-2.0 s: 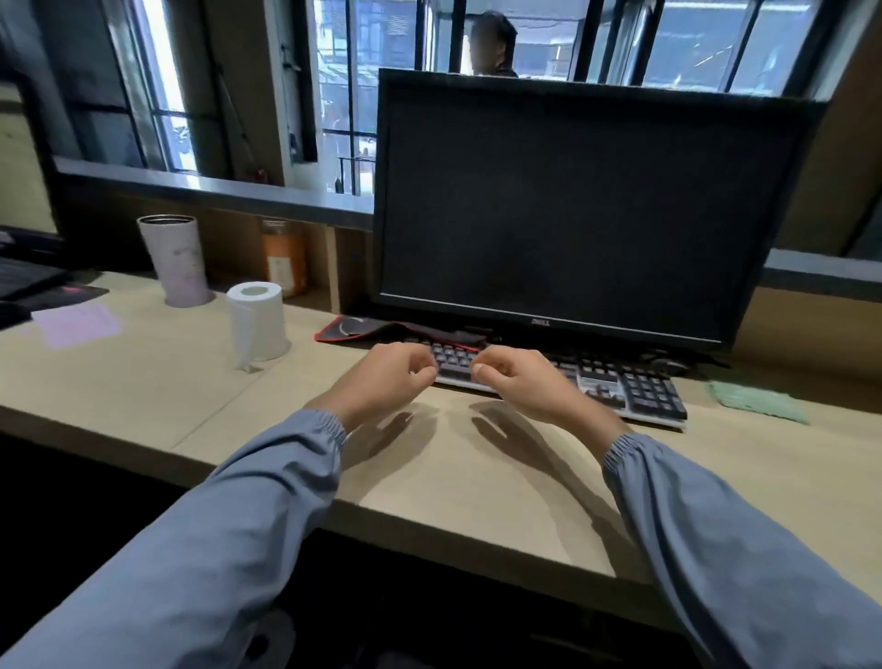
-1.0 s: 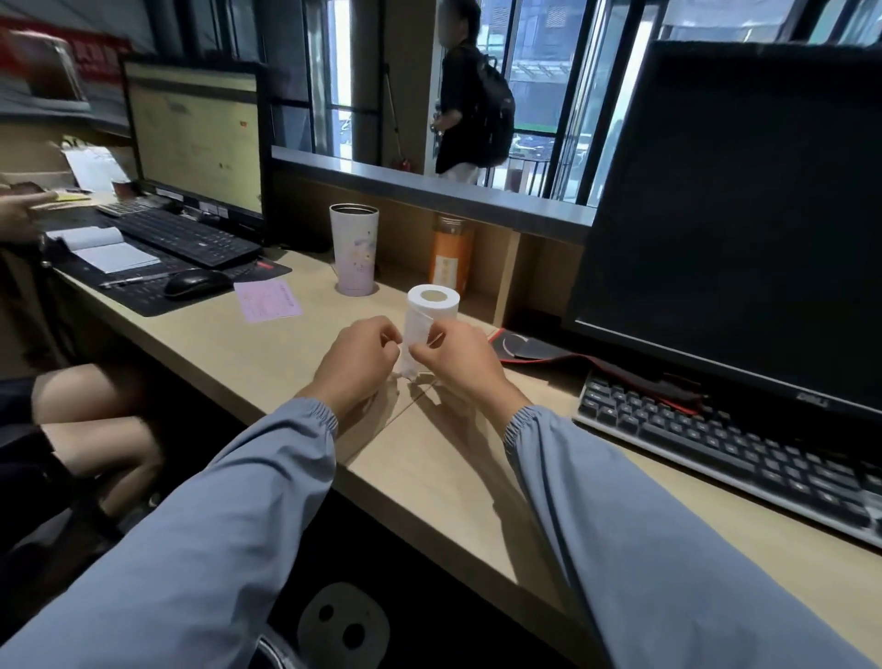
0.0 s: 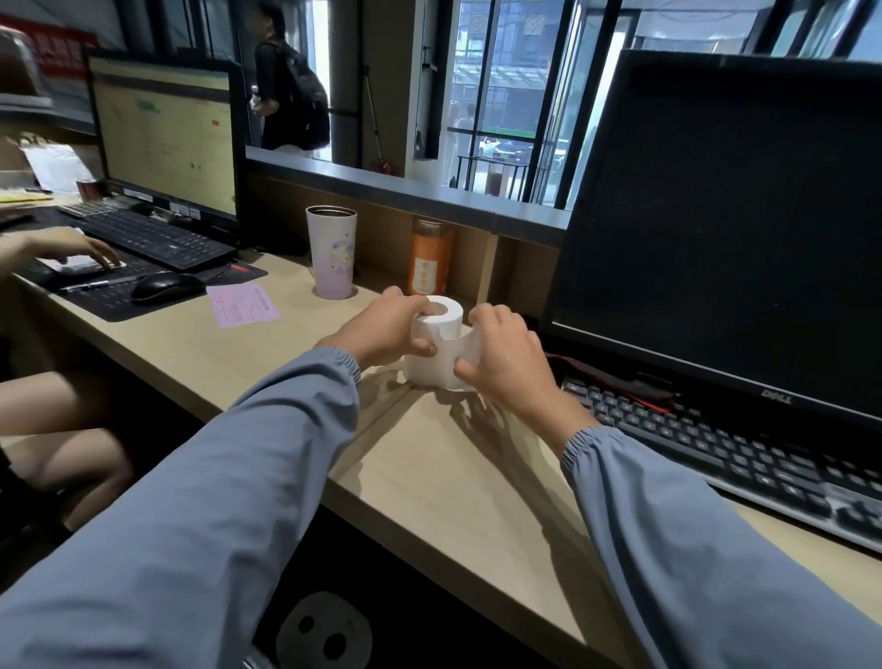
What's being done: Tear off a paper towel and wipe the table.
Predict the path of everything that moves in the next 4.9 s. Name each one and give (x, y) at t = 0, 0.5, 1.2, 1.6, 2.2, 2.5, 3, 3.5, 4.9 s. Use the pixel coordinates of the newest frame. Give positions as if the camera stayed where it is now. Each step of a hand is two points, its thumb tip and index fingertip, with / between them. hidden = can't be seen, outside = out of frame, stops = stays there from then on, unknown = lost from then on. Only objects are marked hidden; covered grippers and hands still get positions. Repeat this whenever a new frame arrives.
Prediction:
white paper roll: (433, 338) (412, 338) (411, 335) stops
white paper towel sheet: (458, 359) (447, 359) (443, 369) (450, 373) (489, 347) (470, 358) (442, 376) (444, 368) (399, 412)
left hand: (432, 348)/(433, 310) (431, 346)/(413, 310) (425, 346)/(412, 311) (425, 345)/(412, 313) (423, 340)/(413, 300) (420, 340)/(403, 306) (398, 387)/(401, 391) (387, 392)/(401, 393) (371, 389)/(393, 395)
right hand: (453, 361)/(470, 319) (455, 341)/(455, 330) (444, 363)/(450, 377) (446, 363)/(453, 376) (494, 349)/(497, 337) (463, 365)/(455, 348) (438, 393)/(433, 372) (436, 387)/(435, 366) (395, 446)/(388, 410)

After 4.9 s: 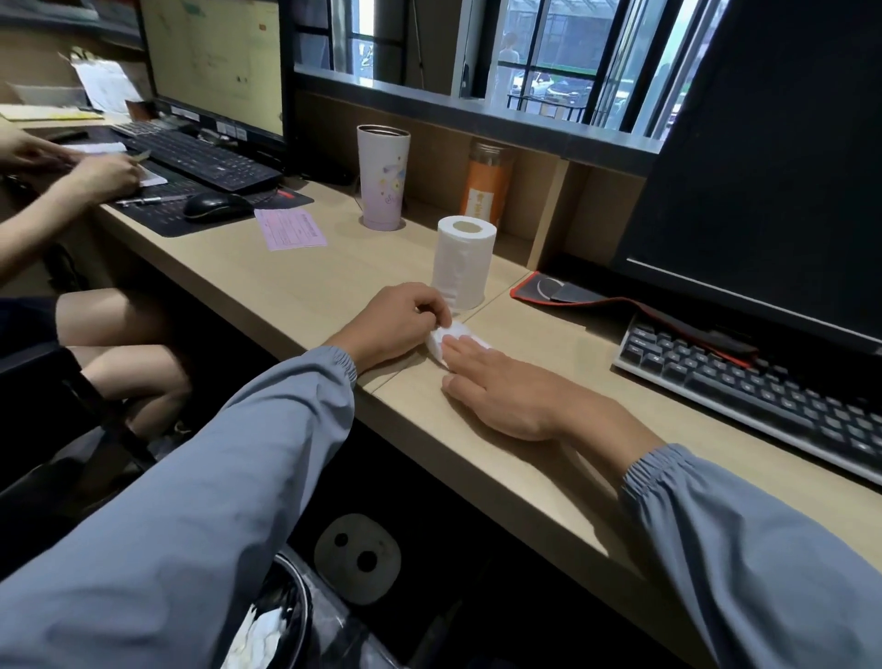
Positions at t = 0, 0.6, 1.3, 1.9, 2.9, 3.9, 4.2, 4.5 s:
white paper towel sheet: (453, 342) (399, 381) (404, 391) (451, 404) (482, 376) (512, 322) (519, 312) (534, 313)
left hand: (422, 319)/(446, 326) (437, 314)/(450, 327) (444, 321)/(451, 331) (443, 327)/(447, 334) (450, 334)/(447, 337) (458, 334)/(449, 332) stops
right hand: (449, 375)/(440, 341) (381, 436)/(385, 376) (384, 454)/(396, 384) (421, 485)/(440, 401) (462, 413)/(473, 369) (478, 340)/(500, 321) (492, 327)/(512, 311) (496, 323)/(533, 313)

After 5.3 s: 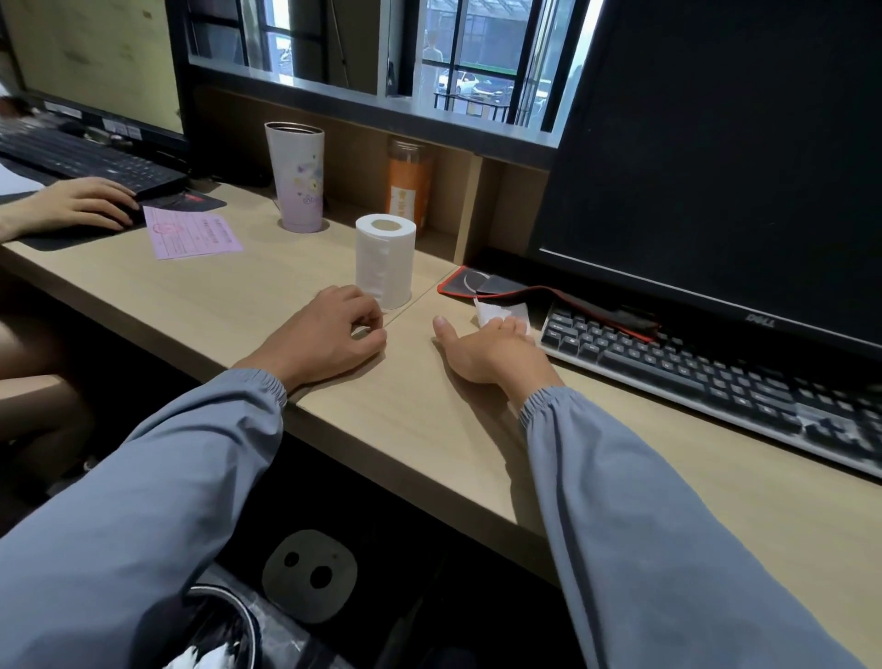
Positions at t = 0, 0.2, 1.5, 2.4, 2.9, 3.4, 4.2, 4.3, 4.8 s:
white paper towel sheet: (500, 316) (503, 319) (485, 305) (453, 324) (434, 342) (417, 365) (478, 339) (479, 336) (472, 369)
right hand: (439, 326)/(505, 321) (432, 327)/(499, 324) (442, 299)/(505, 314) (441, 336)/(458, 315) (426, 363)/(434, 333) (416, 408)/(417, 356) (455, 355)/(484, 328) (452, 352)/(486, 328) (466, 401)/(469, 356)

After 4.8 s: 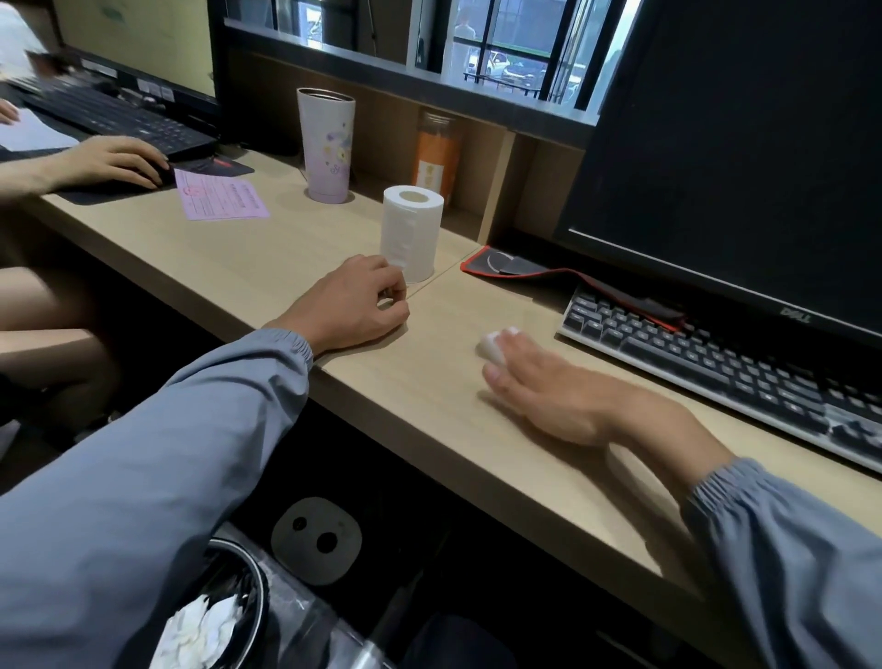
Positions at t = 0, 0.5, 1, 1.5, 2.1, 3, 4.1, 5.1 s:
white paper towel sheet: (493, 345) (462, 342) (438, 342) (410, 359) (466, 375) (484, 370) (534, 477) (557, 362)
left hand: (405, 306)/(395, 307) (404, 306)/(397, 307) (397, 307)/(395, 309) (396, 305)/(394, 309) (401, 305)/(394, 309) (457, 332)/(452, 339) (511, 351)/(496, 351) (520, 367)/(514, 364)
right hand: (486, 375)/(490, 332) (460, 371)/(464, 332) (429, 374)/(436, 330) (406, 394)/(408, 341) (449, 424)/(456, 359) (471, 405)/(481, 354) (530, 558)/(523, 443) (545, 391)/(549, 350)

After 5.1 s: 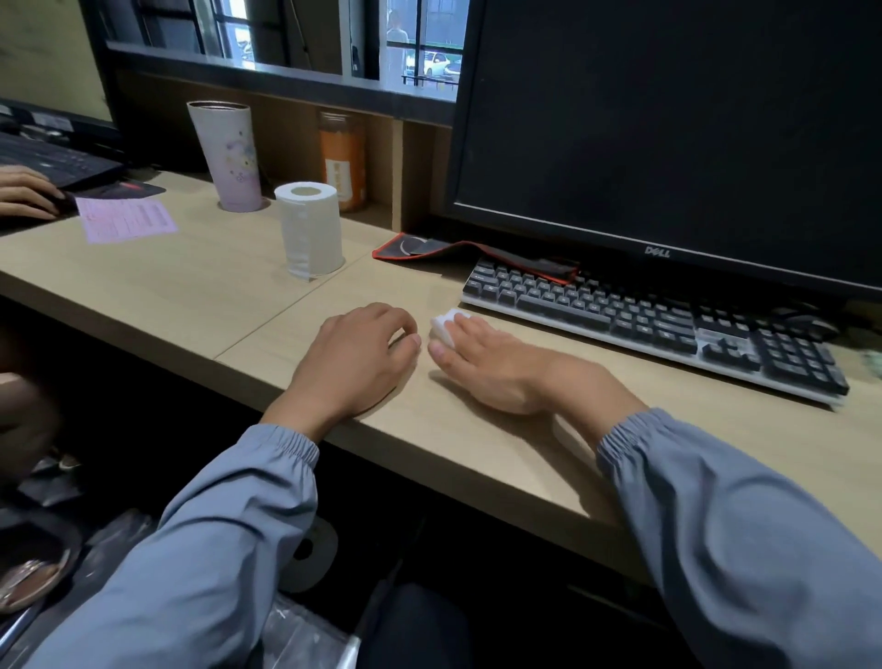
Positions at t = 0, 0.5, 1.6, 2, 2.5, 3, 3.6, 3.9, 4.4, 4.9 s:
white paper towel sheet: (446, 324) (456, 318) (501, 327) (486, 385) (475, 441) (521, 467) (537, 422) (537, 363) (557, 344) (582, 355)
left hand: (413, 333)/(413, 334) (415, 335)/(412, 332) (410, 335)/(412, 333) (409, 336)/(412, 332) (415, 340)/(411, 334) (416, 343)/(413, 338) (491, 358)/(490, 354) (491, 363)/(488, 360) stops
right hand: (431, 350)/(446, 316) (445, 348)/(461, 317) (491, 351)/(495, 320) (477, 450)/(470, 378) (461, 546)/(457, 431) (519, 589)/(503, 462) (542, 478)/(519, 413) (536, 396)/(525, 354) (557, 364)/(550, 333) (583, 377)/(571, 342)

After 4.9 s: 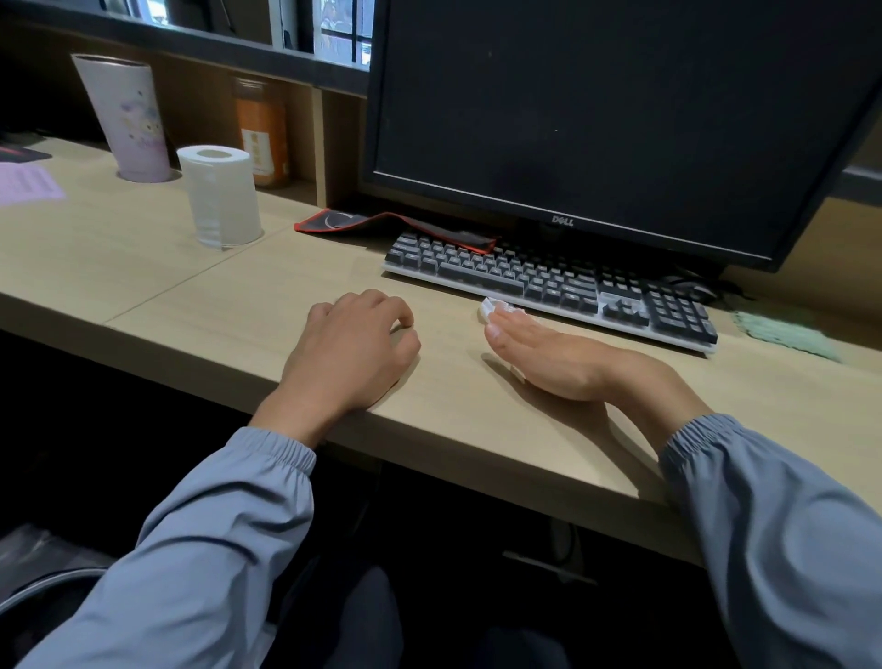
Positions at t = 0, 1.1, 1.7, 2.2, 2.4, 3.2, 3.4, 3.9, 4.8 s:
white paper towel sheet: (493, 310) (510, 429) (585, 445) (558, 404) (545, 356) (557, 327) (577, 331) (588, 339) (614, 460)
left hand: (405, 325)/(407, 321) (409, 327)/(407, 321) (444, 331)/(440, 315) (512, 357)/(506, 346) (512, 357)/(507, 342) (512, 357)/(505, 342) (511, 357)/(506, 342) (511, 357)/(506, 342) (509, 360)/(503, 349)
right hand: (492, 329)/(484, 302) (510, 554)/(485, 434) (594, 557)/(558, 449) (564, 468)/(531, 400) (548, 390)/(531, 349) (564, 346)/(552, 317) (583, 350)/(571, 319) (593, 365)/(577, 334) (648, 580)/(595, 466)

